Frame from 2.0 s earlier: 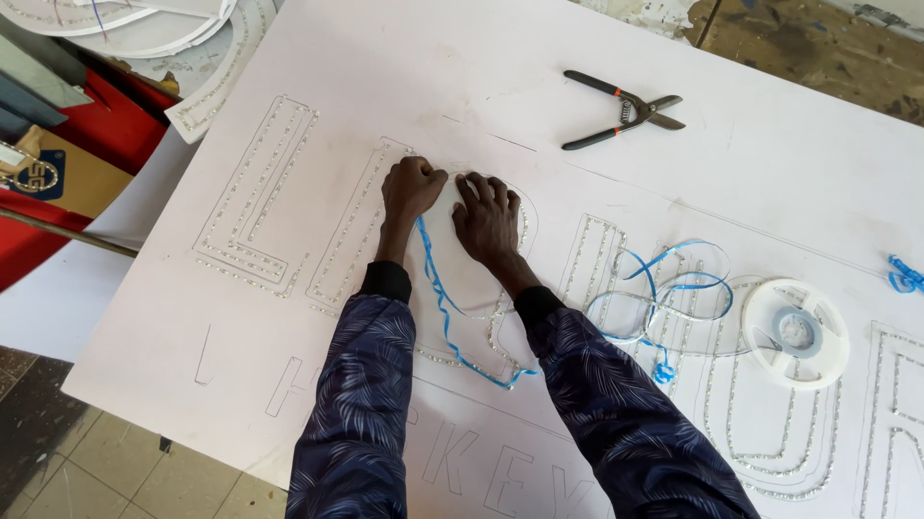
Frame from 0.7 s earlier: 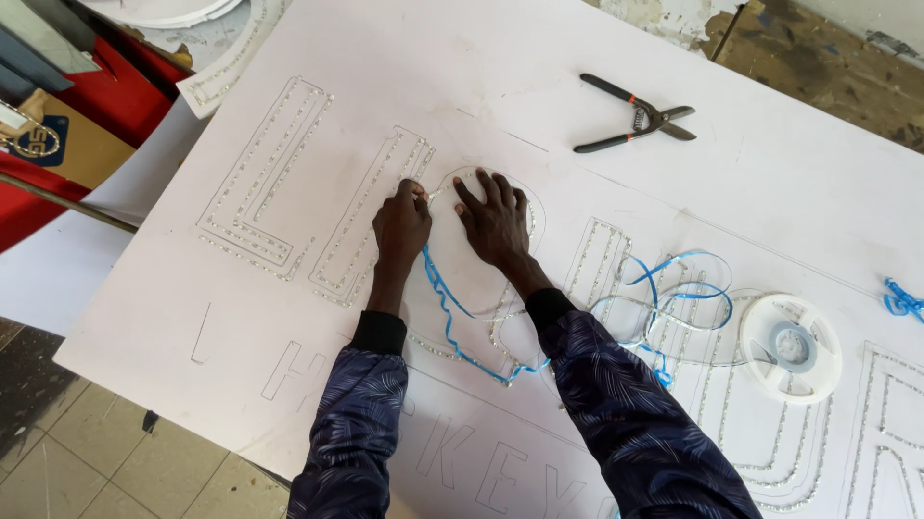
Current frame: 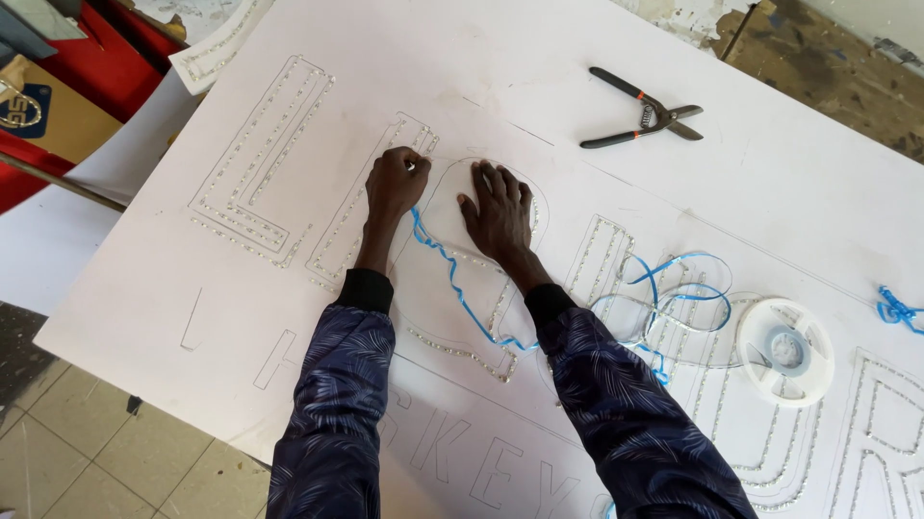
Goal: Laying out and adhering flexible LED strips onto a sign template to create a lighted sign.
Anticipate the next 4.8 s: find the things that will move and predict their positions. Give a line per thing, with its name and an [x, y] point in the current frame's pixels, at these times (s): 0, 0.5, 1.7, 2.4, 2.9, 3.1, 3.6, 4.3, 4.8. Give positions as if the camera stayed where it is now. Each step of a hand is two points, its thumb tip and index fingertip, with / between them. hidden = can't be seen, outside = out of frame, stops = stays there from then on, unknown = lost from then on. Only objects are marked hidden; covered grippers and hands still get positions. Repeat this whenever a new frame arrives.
white flexible LED strip: [430, 173] [446, 177] [443, 182] [415, 214] [413, 233] [412, 235] [410, 238] [410, 288] [434, 426]
curly blue backing tape: [469, 310] [466, 309] [472, 310] [471, 307] [468, 304] [470, 303] [466, 305] [565, 344] [554, 424]
left hand: [423, 161]/[425, 164] [433, 182]/[428, 189] [436, 189]/[431, 192] [406, 222]/[410, 211] [402, 246]/[410, 238] [400, 251]/[406, 241] [398, 253]/[404, 243] [404, 298]/[412, 286] [435, 445]/[434, 416]
right hand: [460, 195]/[474, 165] [460, 195]/[468, 162] [455, 203]/[460, 170] [462, 193]/[456, 168] [458, 186]/[461, 168] [472, 199]/[460, 165] [476, 219]/[442, 183] [431, 371]/[431, 327] [468, 491]/[473, 455]

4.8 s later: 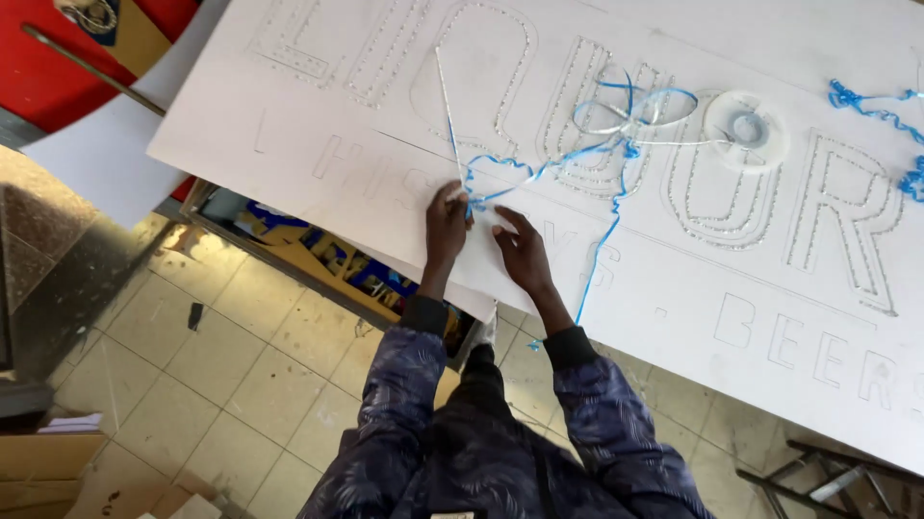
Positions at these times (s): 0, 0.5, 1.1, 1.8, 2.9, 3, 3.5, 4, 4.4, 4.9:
white flexible LED strip: [462, 185] [448, 235] [450, 75] [433, 62] [428, 59] [428, 60] [433, 64] [432, 77] [436, 73] [409, 93]
curly blue backing tape: [556, 161] [579, 183] [576, 207] stops
left hand: [463, 193]/[461, 184] [444, 253]/[453, 249] [359, 95]/[364, 91] [449, 14]/[451, 9] [450, 21]/[451, 13] [450, 24]/[451, 13] [452, 49]/[460, 19] [440, 60]/[447, 25] [445, 62]/[452, 59] [407, 79]/[422, 73]
right hand: [492, 224]/[495, 205] [469, 213]/[463, 200] [442, 75]/[449, 73] [430, 76]/[433, 79] [415, 88]/[424, 70] [417, 89]/[425, 72] [420, 90]/[427, 71] [429, 87]/[432, 90] [427, 80]/[431, 79] [404, 96]/[405, 93]

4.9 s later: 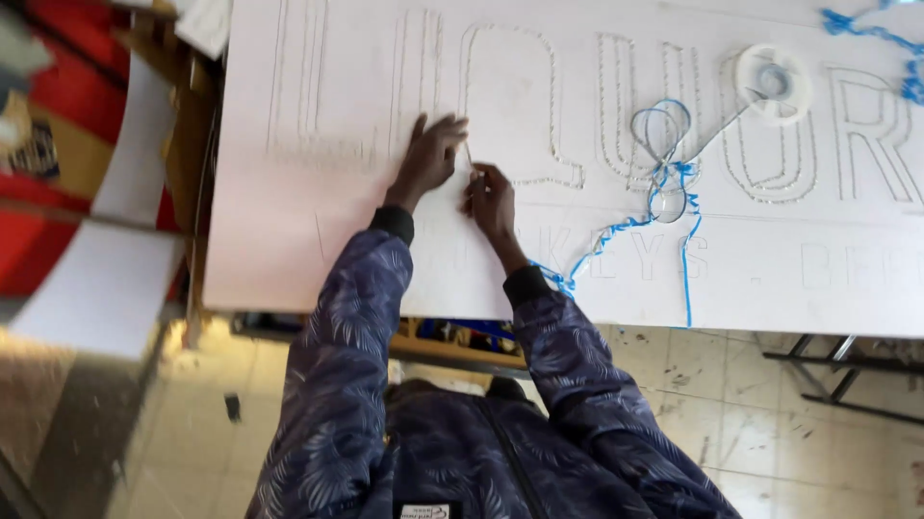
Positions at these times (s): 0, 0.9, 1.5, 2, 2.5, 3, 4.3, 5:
white flexible LED strip: [469, 161] [481, 188] [496, 199] [508, 194] [523, 190] [557, 194] [596, 186] [564, 187]
left hand: [455, 145]/[471, 134] [455, 181]/[468, 159] [467, 204]/[471, 168] [474, 208]/[475, 172] [490, 199]/[478, 173] [522, 202]/[497, 182] [550, 205]/[515, 189] [553, 207]/[520, 191]
right hand: [476, 172]/[470, 166] [496, 208]/[491, 195] [520, 218]/[512, 217] [538, 213]/[528, 211] [553, 198]/[553, 203] [594, 196]/[592, 204] [641, 184]/[628, 173] [575, 185]/[575, 181]

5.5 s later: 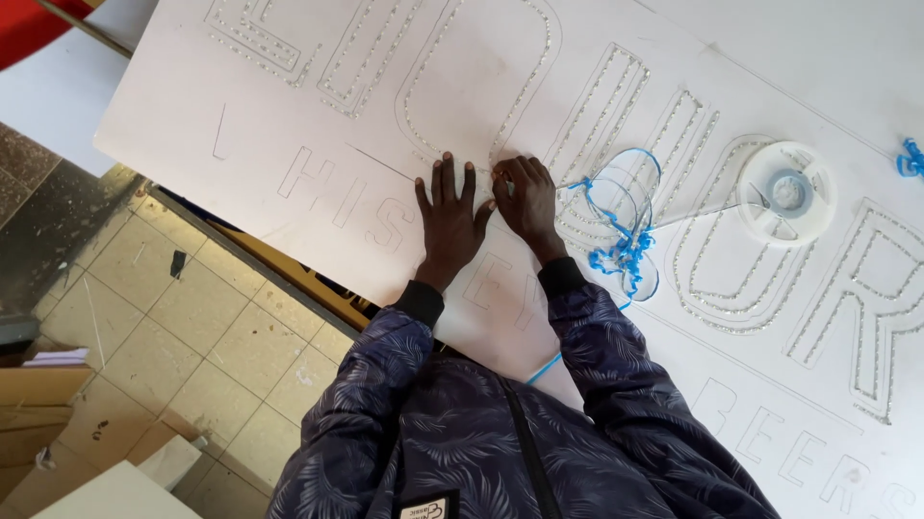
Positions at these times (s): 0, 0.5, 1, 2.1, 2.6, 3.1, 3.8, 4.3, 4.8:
white flexible LED strip: [487, 172] [496, 175] [498, 177] [496, 187] [498, 191] [501, 190] [502, 185] [511, 180] [495, 170]
left hand: [496, 201]/[471, 164] [499, 205]/[485, 172] [499, 205]/[473, 167] [496, 204]/[479, 169] [497, 207]/[488, 170] [497, 211]/[496, 174] [492, 180]/[499, 177] [492, 189]/[494, 184] [495, 204]/[498, 188]
right hand: [497, 172]/[496, 171] [503, 181]/[499, 177] [515, 183]/[512, 175] [513, 192]/[506, 191] [512, 196]/[504, 192] [515, 197]/[505, 193] [512, 195]/[505, 187] [533, 178]/[529, 177] [489, 155]/[492, 151]

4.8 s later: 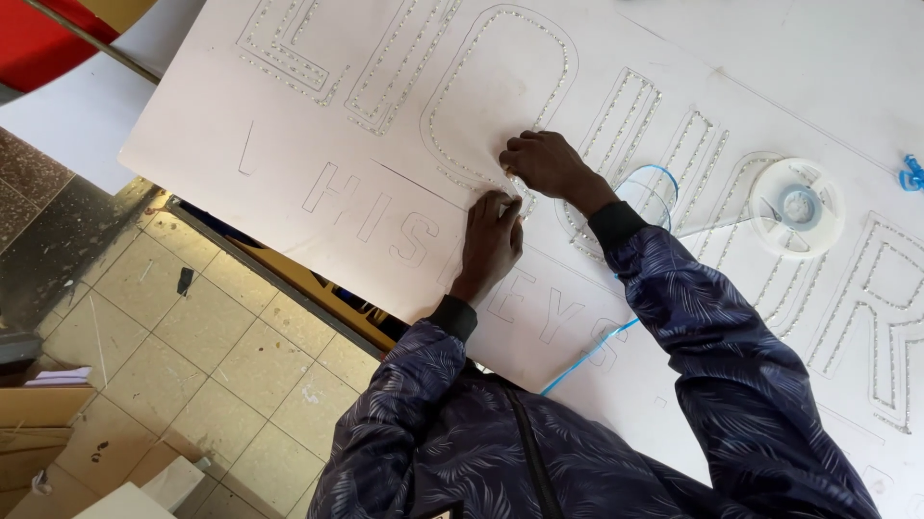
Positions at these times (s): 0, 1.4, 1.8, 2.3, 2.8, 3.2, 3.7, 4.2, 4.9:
white flexible LED strip: [517, 185] [533, 186] [522, 159] [523, 160] [519, 143] [511, 146] [510, 146] [511, 145] [501, 130]
curly blue backing tape: [642, 245] [642, 245] [637, 241] [716, 198] [705, 170] [696, 150] [702, 147] stops
left hand: [518, 217]/[521, 202] [520, 216]/[516, 195] [508, 173]/[512, 161] [505, 164]/[501, 166] [505, 160]/[505, 157] [503, 160]/[504, 160] [504, 156]/[513, 155] [502, 156]/[516, 151] [487, 139]/[500, 131]
right hand: [511, 171]/[513, 167] [546, 212]/[539, 184] [575, 159]/[561, 146] [723, 165]/[721, 153] unknown

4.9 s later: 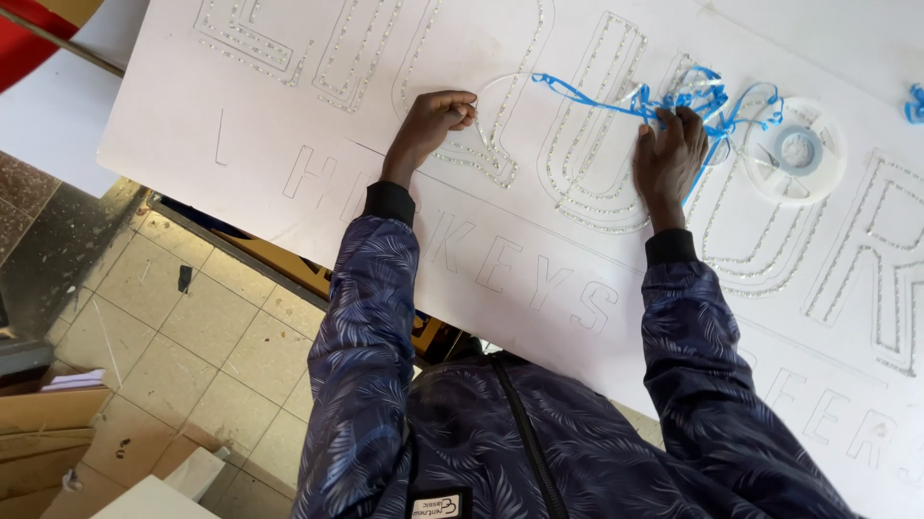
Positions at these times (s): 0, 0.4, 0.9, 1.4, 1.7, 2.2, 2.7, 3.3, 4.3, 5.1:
white flexible LED strip: [478, 101] [477, 101] [477, 105] [478, 105] [476, 102] [481, 93] [484, 98] [483, 103] [496, 103] [505, 94]
left hand: [464, 112]/[478, 101] [461, 112]/[473, 98] [461, 115]/[470, 95] [467, 120]/[472, 101] [476, 120]/[474, 111] [478, 126]/[473, 122] [477, 130]/[473, 124] [478, 131]/[473, 128] [479, 132]/[485, 131] [475, 136]/[485, 132]
right hand: [645, 125]/[658, 112] [641, 126]/[657, 115] [647, 126]/[659, 116] [649, 126]/[658, 118] [662, 118]/[673, 98] [506, 87]/[496, 79] [520, 85]/[503, 81] [518, 89]/[503, 86] [528, 95]/[511, 89] [572, 35]/[555, 29]

